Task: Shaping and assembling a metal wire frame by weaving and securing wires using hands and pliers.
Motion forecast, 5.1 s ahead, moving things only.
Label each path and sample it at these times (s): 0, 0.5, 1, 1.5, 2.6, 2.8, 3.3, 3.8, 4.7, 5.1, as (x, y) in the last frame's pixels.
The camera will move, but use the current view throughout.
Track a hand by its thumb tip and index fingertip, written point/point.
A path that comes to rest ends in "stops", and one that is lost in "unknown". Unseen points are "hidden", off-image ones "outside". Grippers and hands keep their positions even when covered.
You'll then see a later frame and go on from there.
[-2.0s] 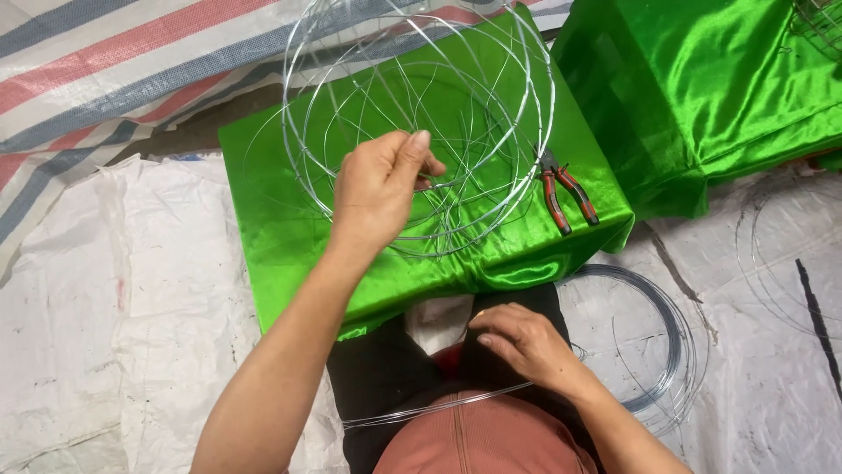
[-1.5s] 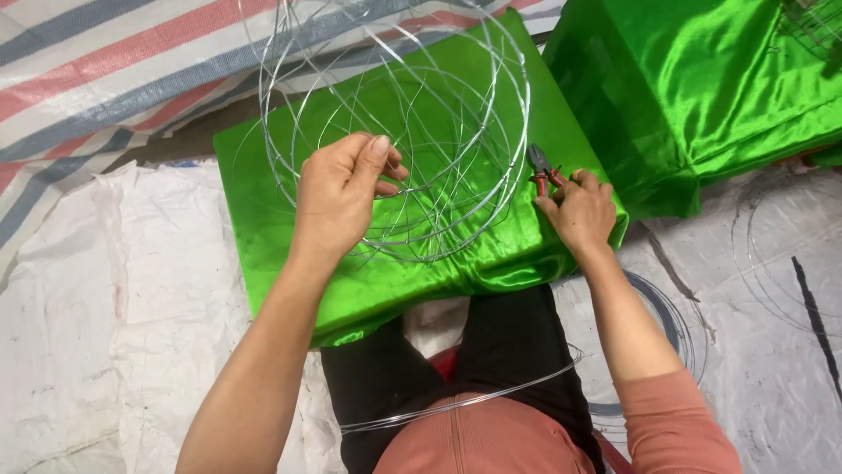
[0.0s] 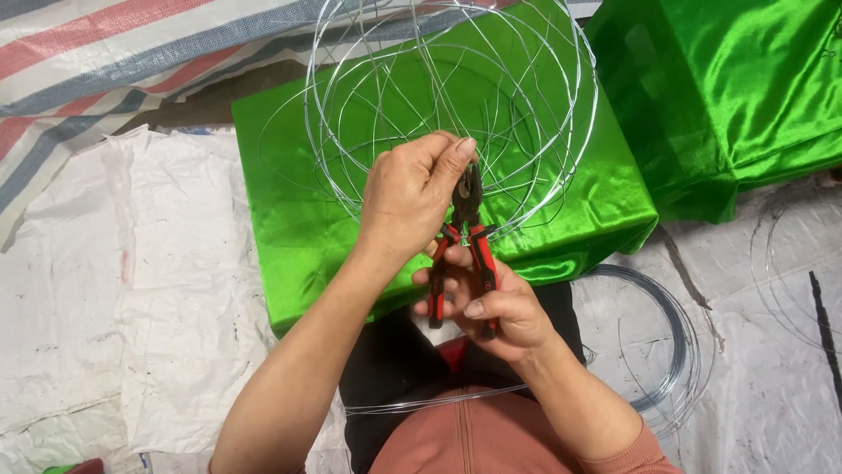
red and black pliers: (464, 244) (471, 239) (467, 235) (459, 235) (508, 256) (499, 218) (489, 206) (491, 208) (584, 168) (572, 171)
left hand: (463, 142)/(468, 173) (461, 139)/(478, 153) (459, 138)/(471, 154) (445, 132)/(466, 149) (457, 137)/(475, 152) (460, 131)/(481, 147) (460, 127)/(470, 140) (459, 130)/(477, 119) unknown
right hand: (471, 320)/(449, 254) (467, 313)/(458, 258) (455, 290)/(455, 268) (454, 285)/(458, 279) (511, 300)/(496, 267) (508, 251)/(506, 228) (480, 235)/(489, 226) (500, 236)/(494, 214) (567, 205)/(585, 178) (565, 205)/(579, 185)

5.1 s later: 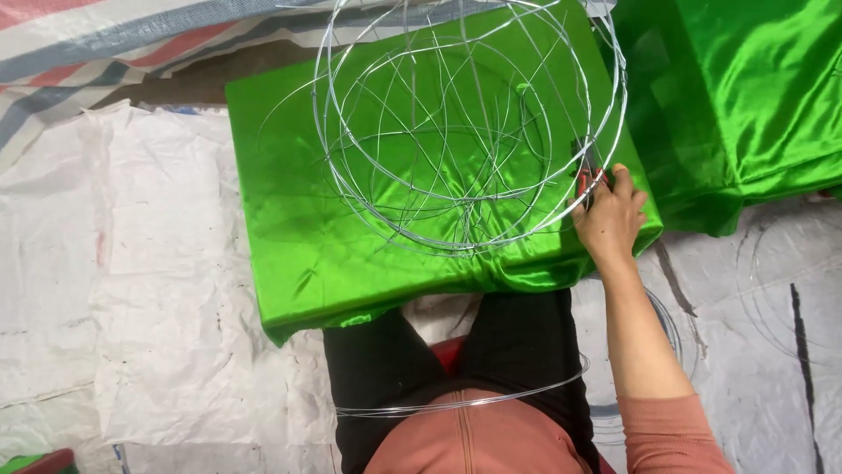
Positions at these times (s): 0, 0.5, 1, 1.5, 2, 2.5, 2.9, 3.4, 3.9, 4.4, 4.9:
red and black pliers: (587, 174) (603, 181) (603, 181) (603, 181) (603, 181) (597, 181) (593, 177) (635, 282) (483, 251) (477, 253) (473, 252)
round metal wire frame: (470, 116) (470, 116) (470, 116) (470, 116) (470, 116) (470, 116) (470, 116) (470, 116) (484, 99) stops
right hand: (577, 209)/(592, 189) (609, 260)/(618, 237) (585, 269)/(622, 240) (579, 293)/(608, 267) (572, 248)/(580, 227) (600, 206)/(611, 201) (588, 210)/(599, 207) (605, 316)/(609, 299) (479, 315)/(467, 283) (466, 309)/(464, 289) (462, 314)/(459, 291)

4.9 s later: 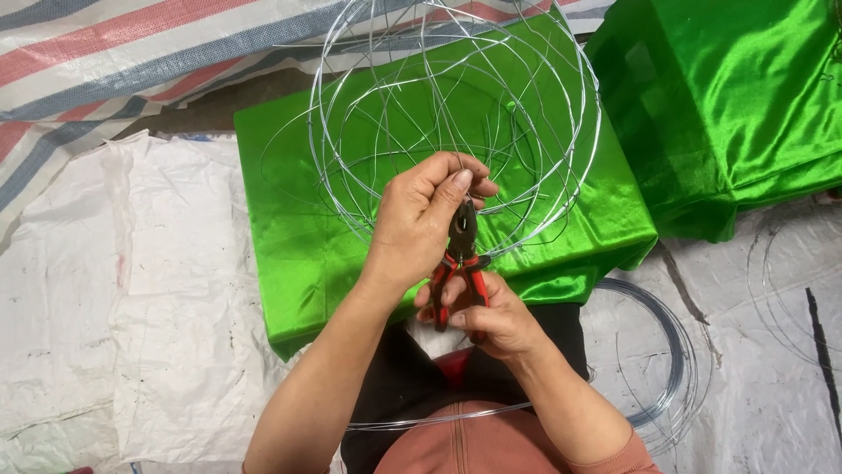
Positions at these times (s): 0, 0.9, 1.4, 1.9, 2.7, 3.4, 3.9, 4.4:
red and black pliers: (460, 263) (470, 260) (472, 254) (462, 256) (472, 243) (475, 241) (476, 274) (469, 246)
left hand: (466, 170)/(488, 173) (490, 223)/(487, 157) (487, 214)/(487, 154) (461, 162)/(481, 167) (465, 156)/(486, 161) stops
right hand: (452, 322)/(449, 300) (452, 314)/(451, 292) (446, 301)/(450, 293) (445, 316)/(441, 290) (457, 303)/(457, 283) (462, 297)/(459, 285) (475, 341)/(462, 308) (470, 313)/(460, 282)

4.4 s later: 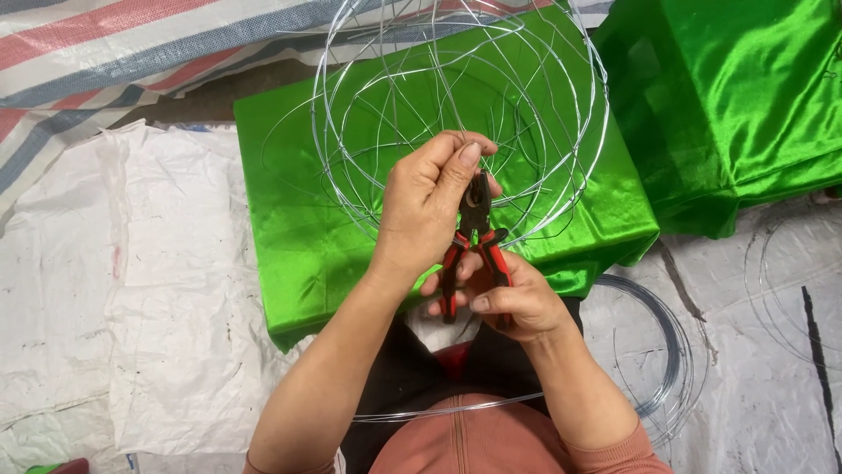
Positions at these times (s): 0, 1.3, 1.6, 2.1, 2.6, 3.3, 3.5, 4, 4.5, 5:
red and black pliers: (475, 244) (488, 265) (525, 272) (632, 182) (568, 183) (591, 200) stops
left hand: (471, 146)/(495, 161) (465, 144)/(489, 149) (472, 150)/(494, 148) (480, 167)/(508, 156) (454, 160)/(475, 139) (425, 299)/(393, 278) (431, 291)/(404, 273) (411, 249)/(391, 226) (423, 174)/(378, 128) (381, 212)/(356, 178)
right hand: (475, 311)/(466, 280) (481, 323)/(472, 301) (497, 317)/(493, 287) (602, 216)/(612, 199) (561, 209)/(576, 198) (562, 238)/(567, 219) (552, 228)/(561, 208) (509, 217)/(504, 213) (480, 185)/(485, 194) (474, 195)/(479, 194)

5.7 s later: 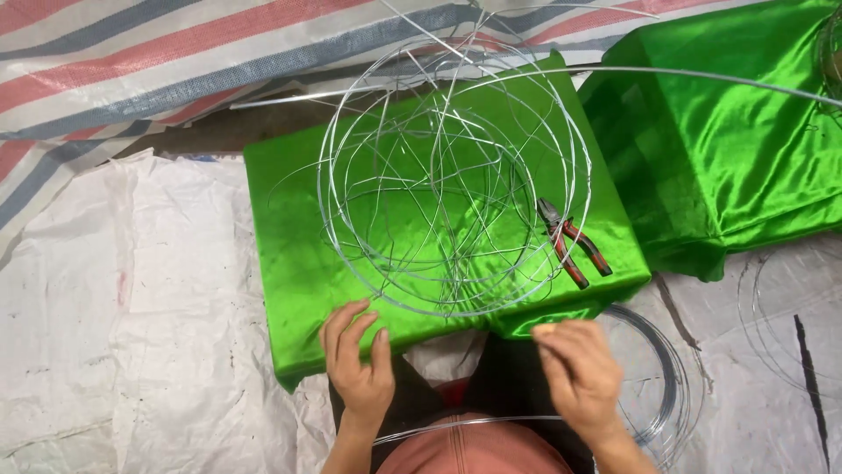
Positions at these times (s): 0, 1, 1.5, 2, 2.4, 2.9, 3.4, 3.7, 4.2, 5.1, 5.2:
left hand: (387, 333)/(376, 316) (409, 353)/(397, 343) (375, 330)/(358, 315) (342, 279)/(318, 259) (373, 297)/(359, 280) (488, 339)/(487, 324) (465, 336)/(465, 327) (454, 308)/(452, 288) (311, 223)/(324, 210) (405, 57)/(407, 60) (406, 50)/(410, 46)
right hand: (539, 347)/(537, 336) (543, 311)/(546, 293) (544, 319)/(551, 298) (484, 339)/(478, 331) (559, 317)/(574, 300) (565, 298)/(570, 281) (548, 296)/(549, 276) (510, 234)/(504, 207) (489, 179)/(486, 171) (483, 202)/(488, 203) (483, 204)/(489, 204)

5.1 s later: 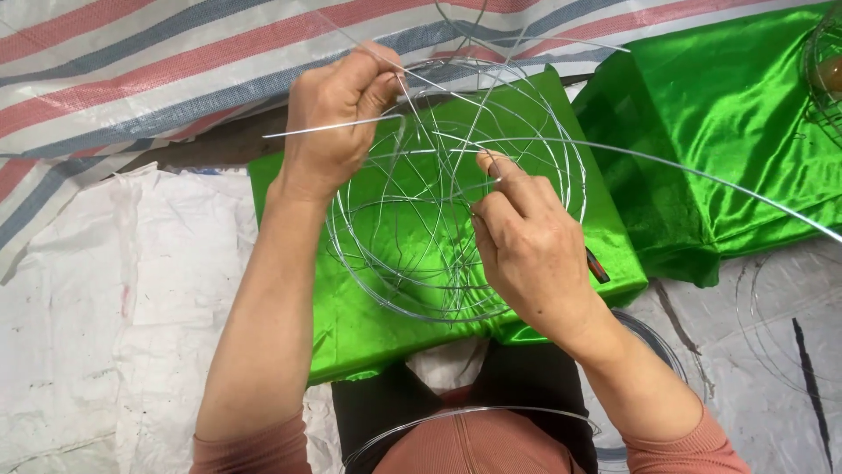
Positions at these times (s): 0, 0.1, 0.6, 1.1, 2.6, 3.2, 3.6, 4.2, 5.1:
left hand: (403, 74)/(406, 76) (404, 67)/(408, 63) (396, 83)/(401, 84) (401, 59)/(410, 57) (367, 149)/(384, 142) (341, 147)/(354, 150) (326, 143)/(342, 147) (371, 139)/(383, 113) (357, 149)/(384, 104)
right hand: (482, 213)/(486, 214) (482, 214)/(488, 215) (484, 207)/(487, 207) (481, 199)/(485, 198) (475, 129)/(456, 113) (464, 133)/(447, 132) (455, 145)/(433, 135) (450, 159)/(416, 113) (459, 157)/(416, 138)

